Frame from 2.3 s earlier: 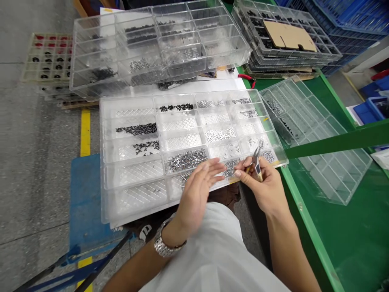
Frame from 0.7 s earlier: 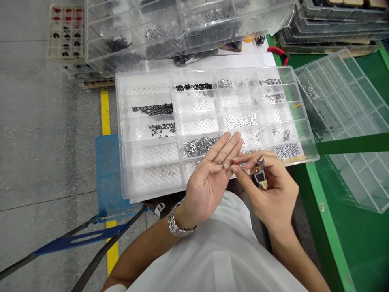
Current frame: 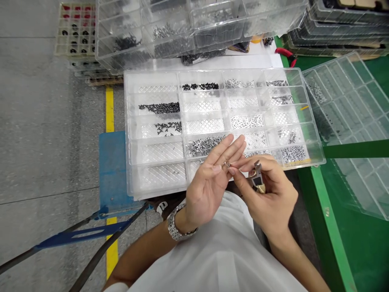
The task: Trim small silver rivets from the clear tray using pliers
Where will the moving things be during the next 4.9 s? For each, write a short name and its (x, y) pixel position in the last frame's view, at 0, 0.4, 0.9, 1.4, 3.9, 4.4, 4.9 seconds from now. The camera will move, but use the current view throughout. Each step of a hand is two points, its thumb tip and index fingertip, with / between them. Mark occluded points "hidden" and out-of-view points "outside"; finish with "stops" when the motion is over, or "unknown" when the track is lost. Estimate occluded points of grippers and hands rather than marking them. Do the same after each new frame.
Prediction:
yellow-handled cutting pliers: (257, 178) (263, 182) (265, 176) (259, 162) hidden hidden hidden
small silver rivet cluster: (227, 164) (232, 162) (230, 164) (228, 160) (222, 147) (223, 146) (238, 141)
left hand: (221, 164)/(238, 139) (228, 163)/(233, 161) (225, 165)/(231, 167) (222, 163)/(228, 165) (218, 147)/(223, 150) (223, 146)/(227, 147) (233, 143)/(239, 143)
right hand: (235, 172)/(243, 172) (240, 170)/(247, 173) (236, 170)/(247, 172) (234, 162)/(243, 158) unknown

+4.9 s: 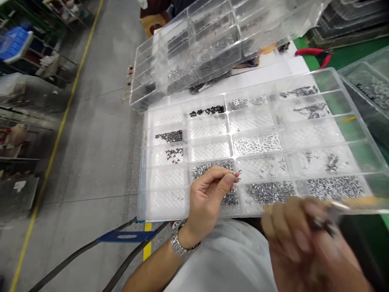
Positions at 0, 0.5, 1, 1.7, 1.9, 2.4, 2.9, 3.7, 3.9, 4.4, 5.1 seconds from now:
yellow-handled cutting pliers: hidden (259, 209) (253, 209) (253, 205) (253, 205) (253, 204) (251, 204) stops
small silver rivet cluster: (237, 175) (239, 178) (242, 179) stops
left hand: (231, 178)/(238, 178) (237, 179)/(241, 180) (238, 181)/(243, 180) stops

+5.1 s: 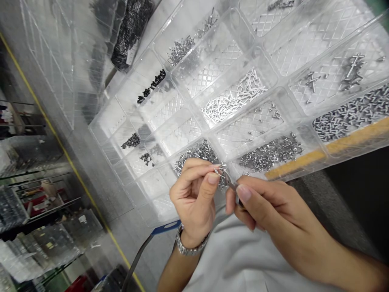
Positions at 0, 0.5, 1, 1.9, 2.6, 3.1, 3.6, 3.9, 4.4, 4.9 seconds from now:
yellow-handled cutting pliers: (236, 193) (235, 183) (237, 181) (271, 158) (261, 162) (267, 158) (260, 167) (258, 185) (283, 168) (293, 117)
small silver rivet cluster: (219, 170) (220, 161) (221, 158) (215, 167) (218, 171) (225, 171) (218, 168) (215, 167) (214, 169) (189, 183)
left hand: (213, 174)/(216, 169) (216, 167)/(218, 161) (218, 166)/(218, 159) (211, 172)/(215, 167) (214, 174)/(218, 168) (222, 176)/(224, 170) (214, 174)/(217, 169) (211, 173)/(215, 168) (210, 176)/(215, 173) (186, 189)/(187, 189)
right hand: (238, 193)/(235, 223) (239, 184)/(241, 218) (242, 180)/(237, 212) (231, 172)/(230, 161) (223, 174)/(221, 165) (230, 167)/(224, 164) (262, 166)/(230, 175) (235, 196)/(225, 194) (234, 175)/(234, 162) (242, 125)/(248, 128)

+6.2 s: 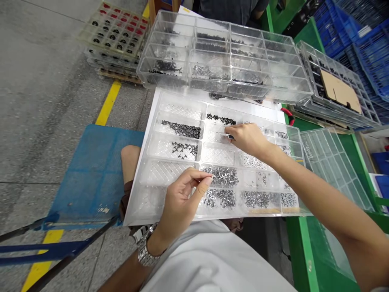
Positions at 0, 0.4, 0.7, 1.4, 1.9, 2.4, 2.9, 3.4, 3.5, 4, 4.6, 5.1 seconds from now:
yellow-handled cutting pliers: (231, 135) (244, 137) (241, 172) (229, 180) (246, 172) (249, 180) (254, 188) (253, 188) (252, 187) (254, 184) (272, 182) (277, 188)
small silver rivet cluster: (212, 176) (207, 173) (210, 167) (217, 164) (224, 167) (228, 175) (232, 186) (233, 191) (233, 191) (236, 191) (214, 174) (214, 185)
left hand: (210, 180)/(213, 179) (209, 177)/(209, 176) (211, 170)/(210, 167) (216, 166)/(215, 165) (219, 170)/(220, 169) (223, 181)/(227, 177) (225, 191)/(232, 187) (224, 193)/(234, 191) (223, 193)/(234, 190) (229, 197)/(236, 194) (213, 178)/(211, 174) (213, 189)/(212, 186)
right hand: (228, 136)/(230, 141) (233, 139)/(238, 144) (234, 175)/(231, 176) (225, 182)/(219, 180) (228, 170)/(236, 169) (232, 179)/(237, 174) (236, 189)/(239, 186) (237, 193)/(238, 187) (236, 192)/(236, 186) (240, 187)/(238, 183) (255, 180)/(258, 176) (260, 185)/(263, 183)

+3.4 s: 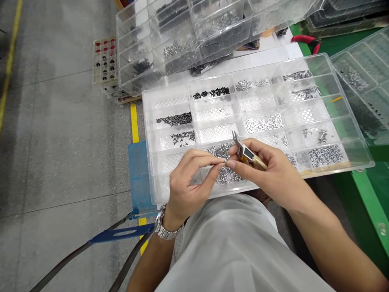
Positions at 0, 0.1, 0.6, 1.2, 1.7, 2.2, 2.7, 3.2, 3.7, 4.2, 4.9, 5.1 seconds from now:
yellow-handled cutting pliers: (247, 153) (246, 152) (247, 149) (277, 140) (286, 145) (279, 190) (271, 185) (282, 185) (312, 148) (292, 153) (288, 154) (288, 154)
small silver rivet cluster: (226, 162) (226, 162) (228, 162) (205, 152) (206, 162) (245, 191) (243, 190) (250, 189) hidden hidden hidden hidden
left hand: (220, 167)/(224, 163) (220, 167)/(224, 162) (224, 169)/(226, 165) (205, 156)/(203, 153) (207, 166)/(206, 163) (243, 194)/(245, 196) (241, 186)/(246, 192) (246, 193)/(252, 200) (248, 203)/(249, 215) (215, 113)/(216, 113) (220, 108)/(216, 116) (220, 109)/(218, 115)
right hand: (228, 164)/(231, 157) (227, 163)/(230, 157) (230, 157)/(231, 153) (256, 144)/(260, 139) (264, 148)/(269, 145) (253, 201)/(263, 192) (247, 194)/(256, 185) (257, 190)/(266, 185) (287, 148)/(298, 143) (281, 148)/(284, 145) (281, 152)/(283, 146) (281, 152)/(283, 146)

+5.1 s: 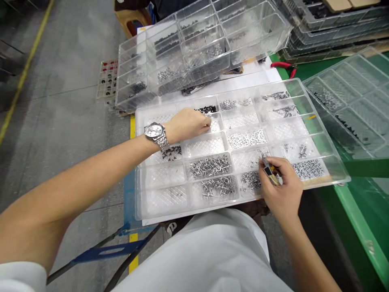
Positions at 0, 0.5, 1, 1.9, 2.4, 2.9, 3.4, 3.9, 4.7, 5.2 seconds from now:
yellow-handled cutting pliers: (268, 170) (270, 170) (257, 200) (243, 223) (241, 223) (242, 225) (242, 218) (240, 218) (237, 224) (239, 221)
small silver rivet: hidden hidden (215, 210) (224, 226) (223, 222) (222, 220) (223, 219) (222, 218) (218, 217) (220, 213)
left hand: (207, 126)/(206, 131) (206, 125)/(206, 126) (211, 213)/(214, 210) (220, 236)/(223, 228) (218, 228)/(221, 227) (218, 225)/(221, 225) (218, 226)/(222, 223) (218, 224)/(221, 223) (216, 222)/(218, 220) (217, 221)/(218, 219)
right hand: (262, 168)/(263, 162) (262, 166)/(263, 163) (245, 210)/(241, 201) (225, 225)/(227, 228) (224, 220)/(224, 219) (225, 221)/(223, 219) (225, 218)/(226, 219) (225, 216)/(225, 217) stops

